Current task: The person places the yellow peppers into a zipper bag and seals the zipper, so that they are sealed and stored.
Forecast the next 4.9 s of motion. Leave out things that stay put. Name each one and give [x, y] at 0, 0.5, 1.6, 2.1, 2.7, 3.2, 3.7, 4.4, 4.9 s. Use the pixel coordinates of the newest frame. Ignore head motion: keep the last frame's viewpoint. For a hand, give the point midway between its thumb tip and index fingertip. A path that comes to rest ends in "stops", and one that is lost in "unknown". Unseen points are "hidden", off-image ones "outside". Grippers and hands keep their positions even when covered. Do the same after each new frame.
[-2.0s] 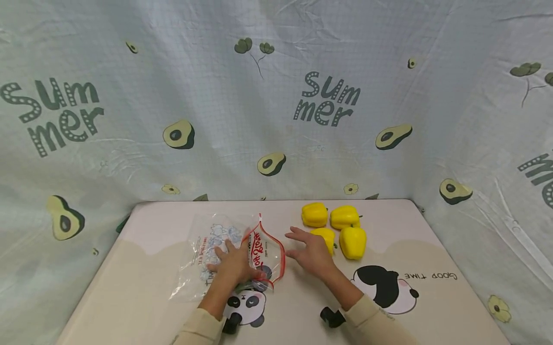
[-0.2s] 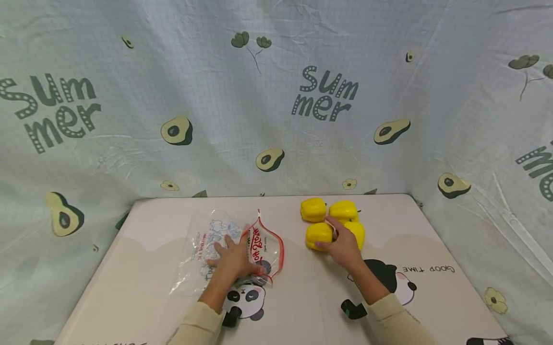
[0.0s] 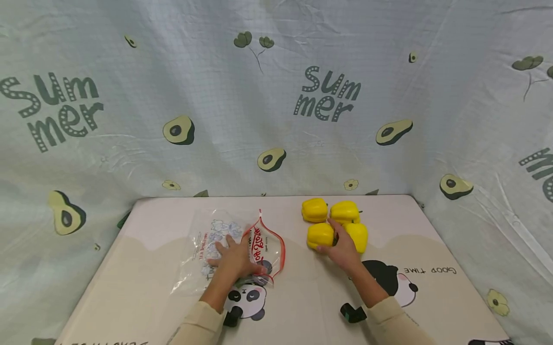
yellow bell pepper: [321, 236] [321, 237] [316, 241] [314, 243] [309, 245] [306, 246] [301, 248] [295, 249] [288, 250]
right hand: [320, 232] [320, 234] [315, 238] [313, 240] [307, 242] [304, 244] [299, 245] [292, 246] [287, 247]

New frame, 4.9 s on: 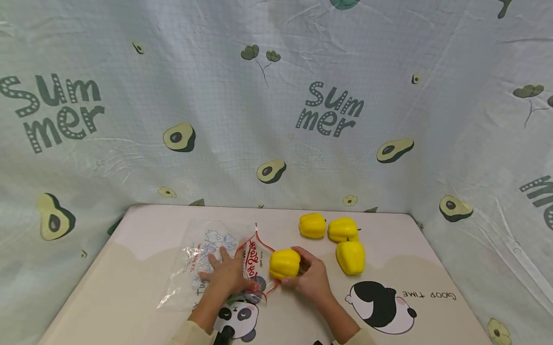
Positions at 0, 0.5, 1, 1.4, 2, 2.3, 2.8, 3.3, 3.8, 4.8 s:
yellow bell pepper: [284, 265] [278, 264] [273, 262] [271, 262] [269, 258] [264, 261] [259, 257] [258, 252] [257, 251] [251, 248]
right hand: [283, 261] [277, 260] [272, 259] [270, 259] [268, 256] [262, 259] [256, 256] stops

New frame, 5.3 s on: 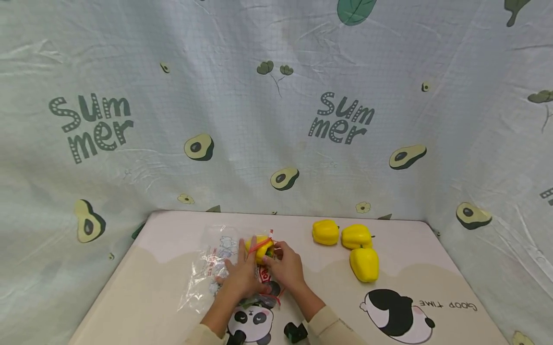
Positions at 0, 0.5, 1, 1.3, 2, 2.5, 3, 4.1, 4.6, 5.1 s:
right hand: [264, 252] [263, 248] [263, 246] [261, 245] [266, 247] [281, 242] [300, 240] [350, 236] [367, 241] [366, 255]

